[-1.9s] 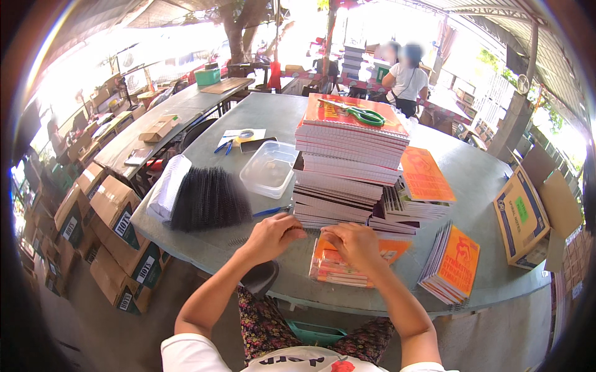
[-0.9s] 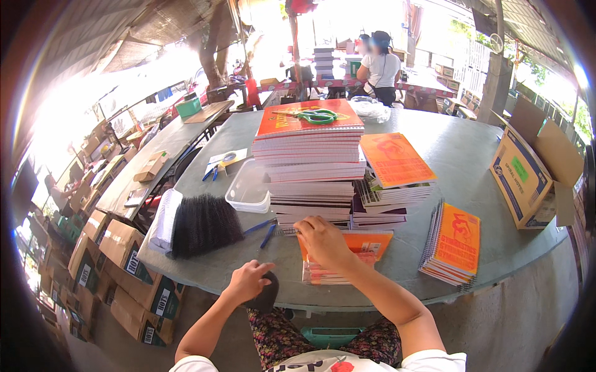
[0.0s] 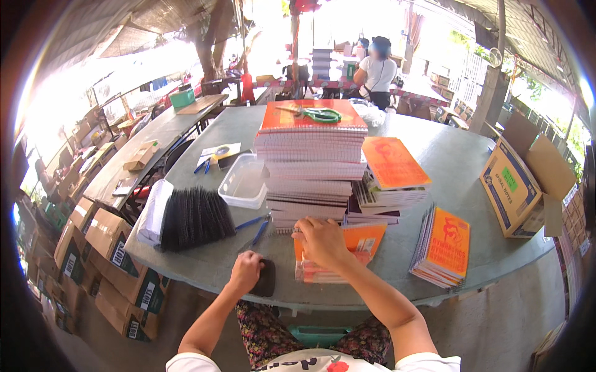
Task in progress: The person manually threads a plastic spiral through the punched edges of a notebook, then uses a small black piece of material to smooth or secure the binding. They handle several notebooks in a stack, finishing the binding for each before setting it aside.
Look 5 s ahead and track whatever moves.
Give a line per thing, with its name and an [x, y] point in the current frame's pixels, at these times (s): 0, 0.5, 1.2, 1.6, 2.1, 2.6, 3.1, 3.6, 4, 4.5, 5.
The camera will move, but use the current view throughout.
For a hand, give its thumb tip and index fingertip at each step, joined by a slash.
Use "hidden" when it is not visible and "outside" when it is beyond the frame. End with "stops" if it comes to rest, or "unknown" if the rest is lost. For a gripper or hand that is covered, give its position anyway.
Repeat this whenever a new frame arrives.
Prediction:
small black rubber piece: [264, 278] [260, 285] [260, 285] [274, 288] [303, 262] [308, 270] [325, 258] [334, 251] [337, 227] [356, 235] [309, 284]
orange gymnastics notebook: [346, 240] [349, 242] [346, 241] [341, 244] [330, 243] [328, 243] [335, 240] [341, 242] [346, 240] [331, 241] [327, 238]
black plastic spiral coil: [282, 231] [287, 232] [289, 233] [267, 238] [300, 232] [303, 236] [321, 228] [335, 235] [330, 234] [325, 233] [321, 232]
left hand: [267, 268]/[264, 260] [272, 236]/[272, 227] [283, 257]/[279, 251] [275, 278]/[278, 260] [296, 246]/[302, 231] [296, 246]/[301, 235] [308, 236]/[308, 224] [316, 237]/[314, 229] [325, 226]/[324, 214] [344, 234]/[345, 224] [310, 271]/[313, 259]
right hand: [293, 239]/[299, 231] [306, 239]/[304, 231] [305, 233]/[305, 230] [310, 234]/[313, 225] [346, 242]/[348, 237] [334, 245]/[334, 240] [344, 246]/[343, 240] [358, 246]/[354, 240] [361, 243]/[358, 241] [375, 236]/[353, 240] [361, 241]/[356, 236]

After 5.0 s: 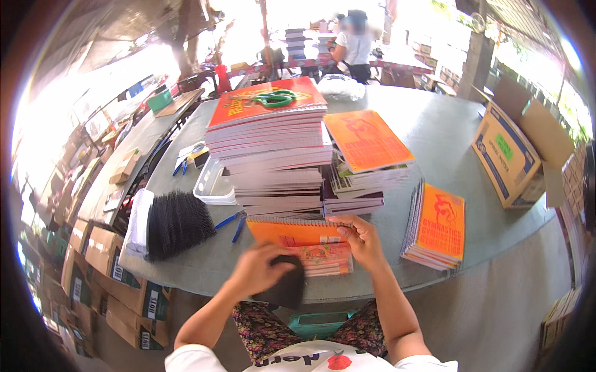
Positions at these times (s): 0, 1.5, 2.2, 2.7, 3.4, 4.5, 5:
small black rubber piece: [284, 282] [236, 276] stops
orange gymnastics notebook: [294, 232] [370, 250] [440, 217] stops
orange gymnastics notebook: [367, 139] [367, 139] [367, 139] [367, 139] [390, 220] [293, 235] [307, 245]
black plastic spiral coil: [294, 221] [398, 257] [417, 214] stops
black plastic spiral coil: hidden hidden hidden hidden hidden [179, 221] [121, 231]
left hand: [286, 266]/[287, 253] [359, 290]/[369, 272] [346, 291]/[357, 276] [332, 295]/[343, 283] [318, 227]/[304, 191] [188, 226]/[182, 229] [117, 227]/[120, 228]
right hand: [337, 228]/[331, 224] [381, 263]/[372, 250] [461, 223]/[464, 219] [357, 174]/[345, 157] [469, 209]/[465, 187] [284, 232]/[289, 210] [284, 262]/[271, 254]

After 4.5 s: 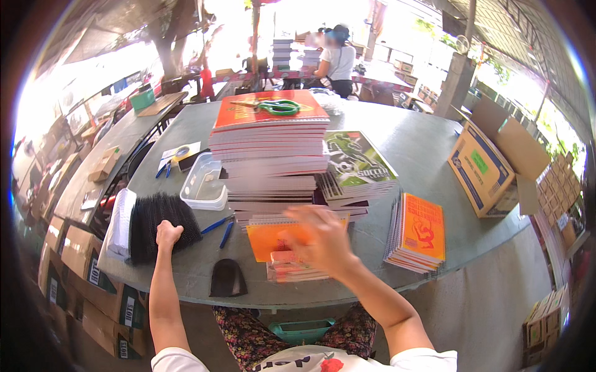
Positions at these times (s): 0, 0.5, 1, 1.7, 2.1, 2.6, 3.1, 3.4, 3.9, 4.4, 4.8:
small black rubber piece: [227, 278] [227, 278] [227, 278] [227, 278] [227, 278] [227, 278] [227, 278] [227, 278] [227, 278] [236, 277] [250, 238]
orange gymnastics notebook: [289, 240] [303, 250] [311, 238] [323, 238] [325, 238] [315, 238] [319, 239] [319, 239] [317, 237] [313, 238] [303, 240]
black plastic spiral coil: [168, 223] [110, 228] [232, 241] [254, 238] [255, 235] [243, 234] [252, 239] [252, 233] [244, 236] [246, 234] [259, 234]
left hand: [177, 229]/[170, 231] [106, 223]/[109, 224] [237, 253]/[238, 228] [257, 237]/[259, 245] [254, 232]/[257, 243] [247, 246]/[250, 240] [255, 242]/[253, 239] [253, 236]/[250, 228] [241, 238]/[242, 228] [228, 274]/[224, 257] [245, 242]/[238, 224]
right hand: [286, 235]/[291, 214] [283, 264]/[273, 257] [258, 243]/[261, 234] [270, 236]/[269, 229] [270, 239]/[270, 232] [259, 239]/[260, 231] [266, 236]/[264, 230] [266, 237]/[263, 227] [259, 235]/[266, 227] [263, 231]/[266, 223] [286, 242]/[286, 231]

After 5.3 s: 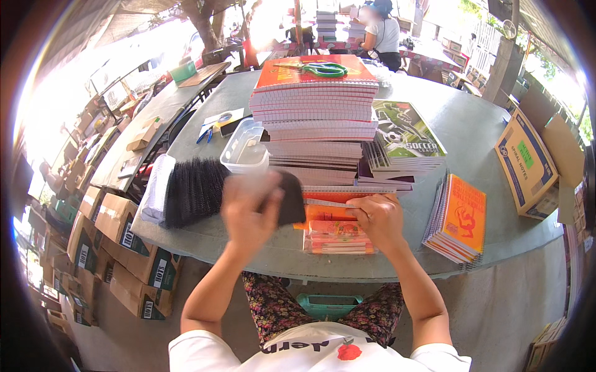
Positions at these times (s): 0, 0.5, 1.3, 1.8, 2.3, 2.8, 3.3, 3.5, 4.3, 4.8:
small black rubber piece: [286, 198] [266, 184] [259, 199] [299, 236] [305, 238] [327, 239] [348, 242] [366, 221] [384, 233] [268, 245]
black plastic spiral coil: [312, 202] [325, 199] [308, 198] [297, 198] [275, 201] [317, 197] [328, 197] [348, 198] [330, 202] [328, 208]
left hand: [268, 192]/[262, 177] [252, 169]/[225, 144] [242, 183]/[223, 162] [296, 224]/[299, 213] [306, 225]/[309, 212] [326, 221]/[332, 208] [337, 229]/[343, 217] [342, 215]/[350, 201] [355, 221]/[360, 205] [246, 221]/[244, 216]
right hand: [351, 211]/[351, 205] [348, 209]/[349, 200] [308, 209]/[314, 203] [346, 201]/[348, 196] [342, 207]/[342, 201] [359, 207]/[355, 199] [370, 208]/[368, 202] [368, 209]/[365, 204] [376, 206]/[362, 206] [366, 208]/[361, 203]

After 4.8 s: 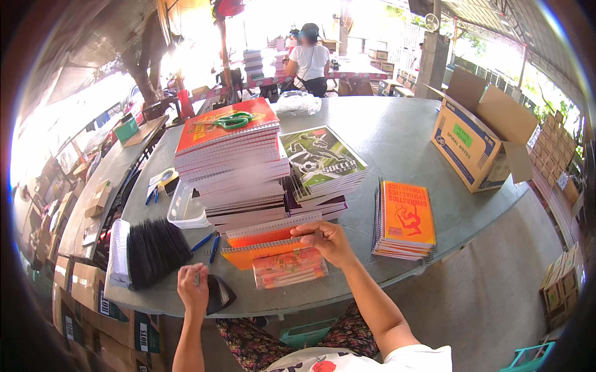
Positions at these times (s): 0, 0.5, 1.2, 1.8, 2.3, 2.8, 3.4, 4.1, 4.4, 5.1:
orange gymnastics notebook: [268, 252] [281, 245] [267, 250] [268, 249] [270, 252] [266, 248] [254, 251] [417, 211] [410, 211] [406, 213]
orange gymnastics notebook: [270, 234] [270, 234] [270, 234] [270, 234] [270, 234] [270, 234] [270, 234] [270, 234] [270, 234] [282, 240]
black plastic spiral coil: [265, 245] [283, 238] [267, 246] [267, 242] [271, 242] [264, 239] [249, 243] [398, 205] [386, 205] [381, 213]
left hand: [202, 271]/[198, 266] [278, 245]/[279, 231] [298, 244]/[293, 237] [298, 241]/[292, 233] [310, 238]/[306, 226] [323, 243]/[322, 232] [227, 253]/[222, 243] [252, 254]/[247, 250] [257, 255]/[255, 251] [191, 246]/[182, 249]
right hand: [301, 238]/[295, 234] [305, 242]/[302, 231] [313, 240]/[310, 234] [310, 241]/[307, 231] [318, 240]/[313, 232] [316, 241]/[315, 238] [291, 247]/[282, 234] [389, 206]/[397, 192] [381, 210]/[385, 196] [325, 208]/[319, 212]

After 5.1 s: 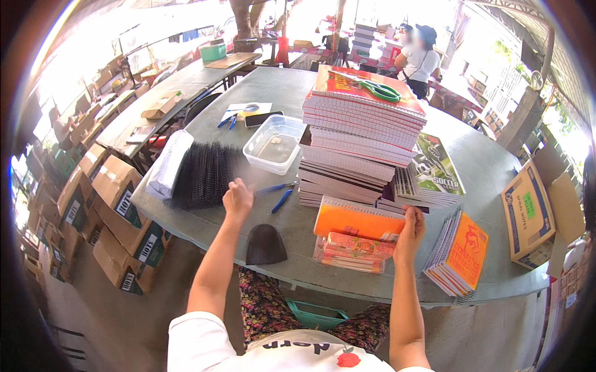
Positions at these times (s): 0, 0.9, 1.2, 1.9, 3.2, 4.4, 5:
small black rubber piece: [265, 246] [265, 246] [265, 246] [265, 246] [265, 246] [274, 250] [314, 246]
black plastic spiral coil: hidden [226, 174] [194, 160] [301, 210] [299, 206] [301, 202] [307, 199]
left hand: [250, 187]/[238, 186] [237, 186]/[231, 189] [201, 156]/[194, 160] [309, 225]/[314, 209] [305, 213]/[303, 199] [283, 248]/[278, 235] [307, 227]/[319, 212]
right hand: [409, 210]/[401, 211] [403, 215]/[394, 217] [350, 216]/[356, 203] [325, 211]/[327, 202] [318, 218]/[324, 211] [320, 211]/[325, 199] [367, 223]/[368, 216]

